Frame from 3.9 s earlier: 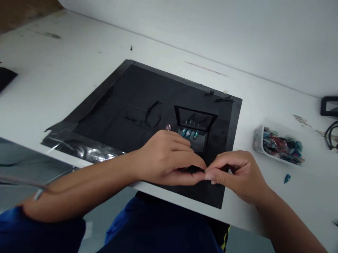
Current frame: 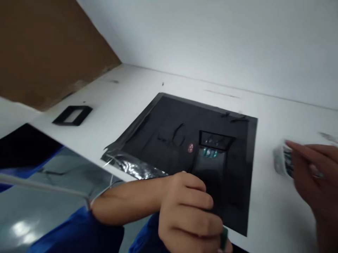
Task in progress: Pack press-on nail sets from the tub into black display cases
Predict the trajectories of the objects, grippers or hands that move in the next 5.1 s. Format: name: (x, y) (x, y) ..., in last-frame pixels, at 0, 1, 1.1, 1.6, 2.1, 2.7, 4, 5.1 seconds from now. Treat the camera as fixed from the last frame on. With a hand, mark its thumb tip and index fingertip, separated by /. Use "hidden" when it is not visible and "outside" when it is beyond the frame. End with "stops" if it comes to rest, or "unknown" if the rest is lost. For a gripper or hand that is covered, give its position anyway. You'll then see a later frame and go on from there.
blue glitter press-on nail: hidden outside outside (289, 177) hidden hidden (202, 168) (200, 162)
left hand: outside/(213, 244) (310, 163)/(297, 156) (307, 163)/(308, 153) (285, 185)/(299, 171) (238, 210)/(240, 201) (212, 183)/(212, 163) (207, 179)/(207, 164) (200, 169)/(201, 163)
right hand: (293, 157)/(296, 149) outside outside (289, 171)/(290, 176) (241, 189)/(235, 188) (235, 180)/(238, 174) (242, 179)/(237, 177) (238, 176)/(236, 175)

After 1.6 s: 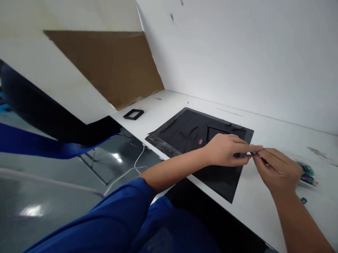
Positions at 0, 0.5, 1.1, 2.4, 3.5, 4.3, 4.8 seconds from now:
blue glitter press-on nail: (254, 153) hidden hidden (204, 154) (204, 149) (206, 147) (207, 148)
left hand: (249, 155)/(259, 150) (222, 173)/(225, 170) (208, 154)/(211, 149) (206, 161)/(208, 154) (203, 154)/(204, 151) (205, 153)/(206, 151) (206, 162)/(205, 155)
right hand: (256, 152)/(254, 153) (227, 166)/(222, 161) (225, 163)/(227, 157) (229, 160)/(226, 158) (228, 161)/(226, 160) (227, 162)/(225, 160) (236, 162)/(231, 154)

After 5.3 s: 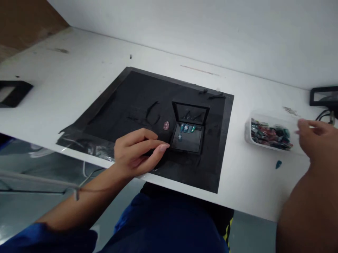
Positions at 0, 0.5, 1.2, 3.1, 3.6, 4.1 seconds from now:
clear plastic tub of press-on nails: (241, 140) (229, 145) (229, 148) (231, 149) (232, 148) (230, 152)
left hand: (165, 145)/(168, 147) (238, 202)/(237, 165) (227, 195)/(229, 162) (230, 192)/(229, 166) (228, 187)/(235, 171) (217, 155)/(232, 163)

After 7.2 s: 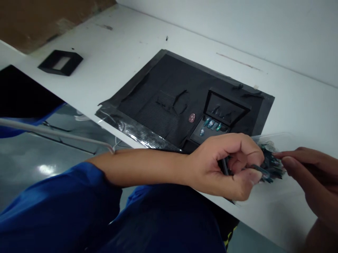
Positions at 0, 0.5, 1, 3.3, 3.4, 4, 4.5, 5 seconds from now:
clear plastic tub of press-on nails: (265, 163) (263, 168) (268, 160) (287, 154) stops
dark teal glitter press-on nail: (257, 169) hidden hidden (228, 148) (227, 152) (226, 152) (225, 140) (225, 132)
left hand: (259, 185)/(247, 175) (260, 186)/(235, 170) (254, 199)/(248, 188) (219, 152)/(222, 153) (217, 159)/(220, 156) (218, 151)/(215, 151) (201, 112)/(206, 106) (206, 114)/(210, 111)
right hand: (279, 167)/(278, 160) (273, 164)/(272, 156) (275, 167)/(273, 157) (232, 164)/(235, 140) (230, 161)/(232, 139) (218, 161)/(221, 146) (228, 141)/(232, 131) (220, 135)/(230, 132)

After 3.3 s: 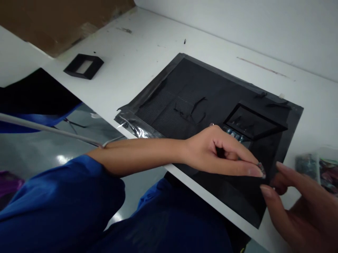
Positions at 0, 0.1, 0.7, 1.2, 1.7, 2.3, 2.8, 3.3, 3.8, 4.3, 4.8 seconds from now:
pink glitter press-on nail: (212, 125) (212, 125) (212, 125) (212, 125) (212, 125) (212, 125) (212, 125) (214, 130) (222, 127) (231, 133) (232, 169)
dark teal glitter press-on nail: (261, 169) (259, 174) (253, 171) (249, 154) (246, 143) stops
left hand: (258, 180)/(257, 177) (253, 185)/(254, 180) (249, 172)/(243, 171) (232, 128)/(240, 123) (237, 130)/(239, 125) (239, 123)/(232, 124) (217, 113)/(204, 117) (209, 132)/(214, 128) (217, 128)/(220, 126) (228, 139)/(217, 128) (230, 145)/(220, 133)
right hand: (262, 186)/(272, 163) (260, 183)/(269, 162) (245, 181)/(252, 167) (255, 158)/(260, 147) (243, 149)/(252, 145) (246, 148)/(249, 142) (251, 151)/(253, 143) (250, 155)/(252, 146) (249, 157)/(250, 148) (253, 158)/(254, 150) (253, 163)/(254, 152)

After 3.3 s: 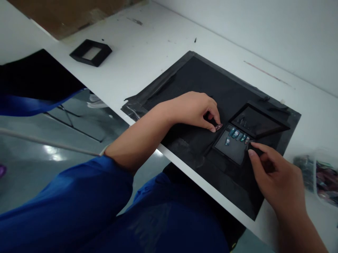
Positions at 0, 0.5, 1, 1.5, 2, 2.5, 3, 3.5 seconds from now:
pink glitter press-on nail: (219, 127) (226, 125) (241, 129) (240, 160) (240, 161) (240, 160) (249, 163) (255, 169)
left hand: (214, 129)/(219, 126) (222, 125)/(224, 124) (236, 134)/(228, 124) (239, 138)/(231, 127) (239, 159)/(231, 157) (236, 163)/(233, 160) (236, 162)/(239, 166) (241, 166)/(245, 168)
right hand: (251, 153)/(252, 146) (250, 155)/(251, 147) (254, 155)/(254, 149) (254, 159)/(255, 150) (234, 165)/(233, 157) (246, 168)/(239, 163) (246, 169)/(242, 168) (239, 174)/(244, 173)

